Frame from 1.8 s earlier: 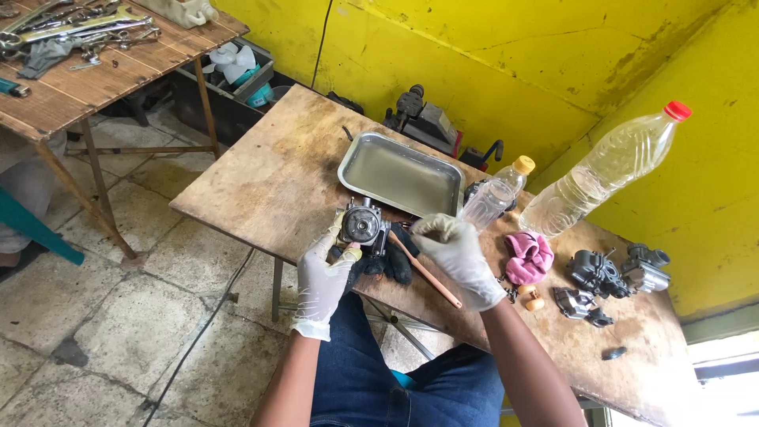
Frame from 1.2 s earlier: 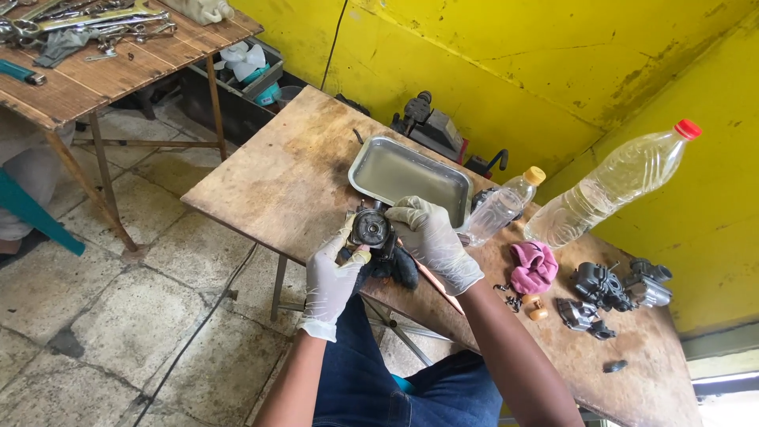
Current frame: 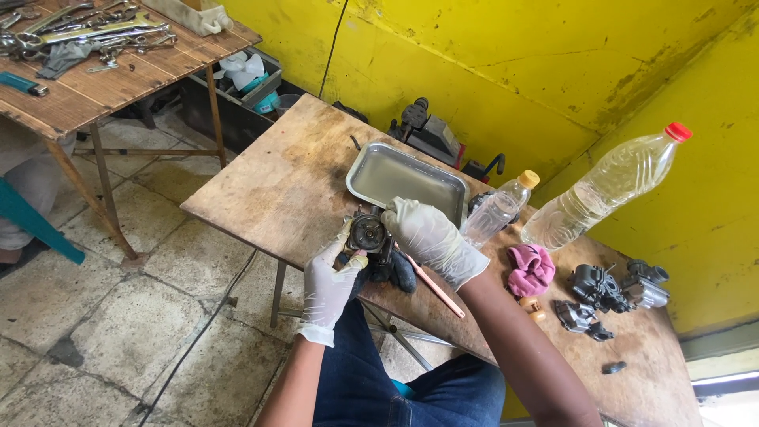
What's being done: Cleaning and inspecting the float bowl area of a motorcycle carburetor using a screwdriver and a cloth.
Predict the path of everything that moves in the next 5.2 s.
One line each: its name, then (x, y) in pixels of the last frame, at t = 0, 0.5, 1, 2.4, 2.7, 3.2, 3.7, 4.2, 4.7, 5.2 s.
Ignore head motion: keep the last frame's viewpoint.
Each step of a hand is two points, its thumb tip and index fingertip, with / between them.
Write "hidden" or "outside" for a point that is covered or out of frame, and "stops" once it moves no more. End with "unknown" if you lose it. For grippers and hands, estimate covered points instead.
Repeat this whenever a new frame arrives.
purple-handled screwdriver: hidden hidden hidden (463, 244) (469, 241) (459, 232) (448, 231) (426, 213) (424, 209) (411, 210)
right hand: (397, 228)/(398, 225) (388, 228)/(384, 224) (384, 227)/(381, 221) (442, 254)/(448, 242) (441, 244)/(445, 234) (439, 220)/(441, 210) (426, 226)/(430, 216) (388, 216)/(454, 177) (400, 208)/(474, 185) (401, 214)/(412, 181)

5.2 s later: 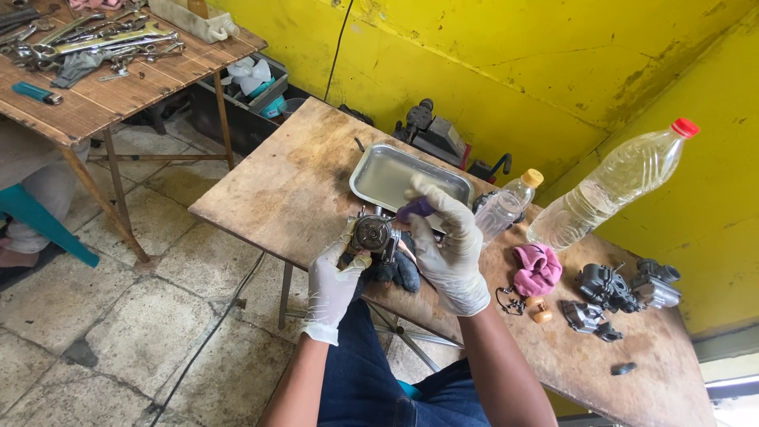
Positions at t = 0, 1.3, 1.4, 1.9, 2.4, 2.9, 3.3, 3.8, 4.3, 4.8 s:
purple-handled screwdriver: (413, 210) (405, 218) (406, 220) (402, 220) (404, 221) (404, 222) (401, 222) (401, 223) (400, 222) (404, 218)
left hand: (379, 251)/(357, 235) (377, 251)/(356, 234) (376, 250)/(356, 234) (376, 250)/(357, 236) (374, 248)/(357, 236) (369, 244)/(357, 234) stops
right hand: (403, 214)/(413, 181) (404, 223)/(405, 195) (407, 223)/(414, 195) (400, 225)/(399, 206) (403, 231)/(401, 206) (408, 234)/(409, 202) (402, 230)/(403, 205) (401, 227)/(403, 208) (398, 229)/(398, 208) (406, 221)/(411, 199)

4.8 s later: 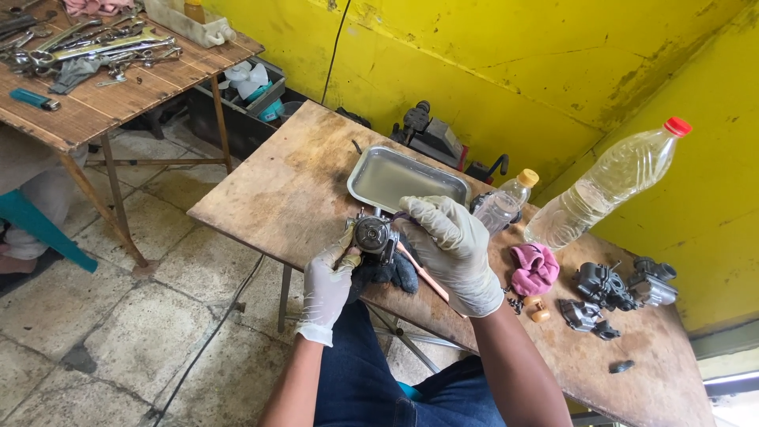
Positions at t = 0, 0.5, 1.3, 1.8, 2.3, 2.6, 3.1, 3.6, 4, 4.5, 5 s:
metal carburetor body: (371, 236) (373, 237) (373, 237) (386, 240) (392, 241) (394, 242) (393, 241) (397, 244) (404, 249) (393, 252) (396, 253)
purple-handled screwdriver: (401, 218) (404, 224) (439, 239) (466, 259) (475, 268) (479, 264) (477, 253) (477, 250) (481, 259) (473, 267) (475, 268)
left hand: (366, 243)/(356, 239) (367, 243)/(358, 237) (369, 248)/(359, 237) (375, 254)/(371, 232) (378, 254)/(377, 231) (381, 254)/(377, 230) (397, 257)/(381, 233) (403, 265)/(389, 235) (407, 272)/(402, 239) (396, 278)/(397, 237) (398, 278)/(400, 242)
right hand: (403, 221)/(407, 199) (399, 227)/(401, 211) (455, 252)/(454, 238) (478, 281)/(489, 268) (485, 294)/(492, 276) (488, 289)/(494, 274) (498, 283)/(491, 266) (495, 275)/(493, 271) (497, 285)/(493, 277) (489, 301)/(487, 285) (489, 300)/(490, 280)

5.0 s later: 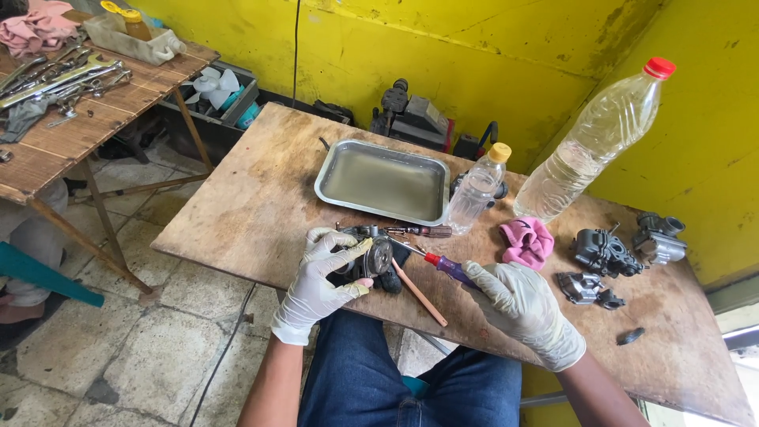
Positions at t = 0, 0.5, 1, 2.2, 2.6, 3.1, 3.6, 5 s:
metal carburetor body: (366, 256) (367, 258) (369, 261) (364, 259) (355, 258) (354, 258) (346, 259) (355, 263)
purple-handled screwdriver: (444, 264) (446, 261) (448, 265) (458, 261) (452, 266) (461, 272) stops
left hand: (373, 282)/(368, 245) (372, 289)/(367, 241) (374, 290)/(370, 248) (370, 285)/(365, 247) (363, 287)/(348, 242) (362, 286)/(345, 244) (355, 283)/(345, 248) (350, 282)/(348, 250)
right hand: (474, 290)/(472, 268) (479, 281)/(470, 260) (472, 282)/(470, 258) (467, 277)/(475, 259) (460, 286)/(468, 261) (391, 280)/(401, 234) (357, 278)/(350, 237) (361, 284)/(359, 239)

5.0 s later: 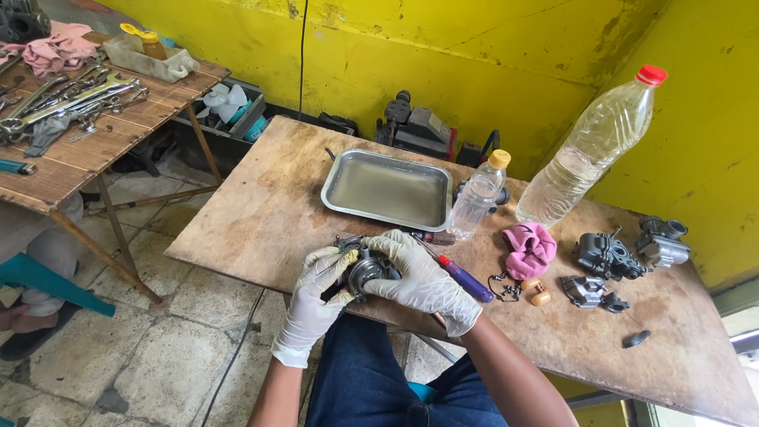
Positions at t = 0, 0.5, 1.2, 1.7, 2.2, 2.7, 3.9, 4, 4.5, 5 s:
small dark metal bracket: (614, 302) (614, 302) (614, 302) (614, 302) (616, 299) (618, 297) (394, 256) (394, 254) (390, 259) (385, 255)
left hand: (357, 287)/(354, 255) (358, 291)/(329, 241) (351, 296)/(339, 242) (361, 307)/(332, 236) (368, 300)/(335, 237) (368, 302)/(336, 237) (374, 307)/(341, 241) stops
right hand: (367, 288)/(365, 244) (370, 307)/(365, 267) (367, 300)/(367, 263) (368, 295)/(366, 252) (630, 280)/(625, 271) (616, 310)/(611, 293) (396, 256)/(401, 242) (397, 254)/(400, 242) (385, 267)/(391, 243) (386, 262)/(388, 243)

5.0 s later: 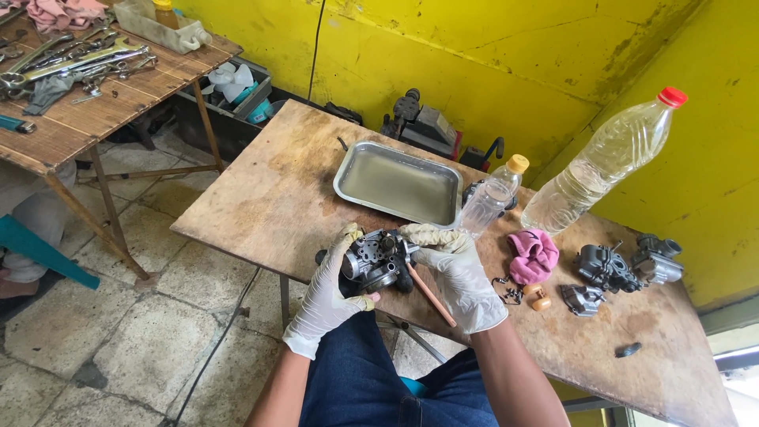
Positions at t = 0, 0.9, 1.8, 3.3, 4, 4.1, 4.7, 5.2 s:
small dark metal bracket: (404, 247) (374, 245) (366, 243) (368, 240) (374, 239) (377, 237) stops
right hand: (403, 254)/(406, 236) (378, 259)/(372, 248) (375, 259)/(373, 254) (379, 251)/(375, 246) (509, 259)/(507, 248) (526, 266)/(524, 254) (515, 288)/(508, 274) (513, 279)/(511, 266)

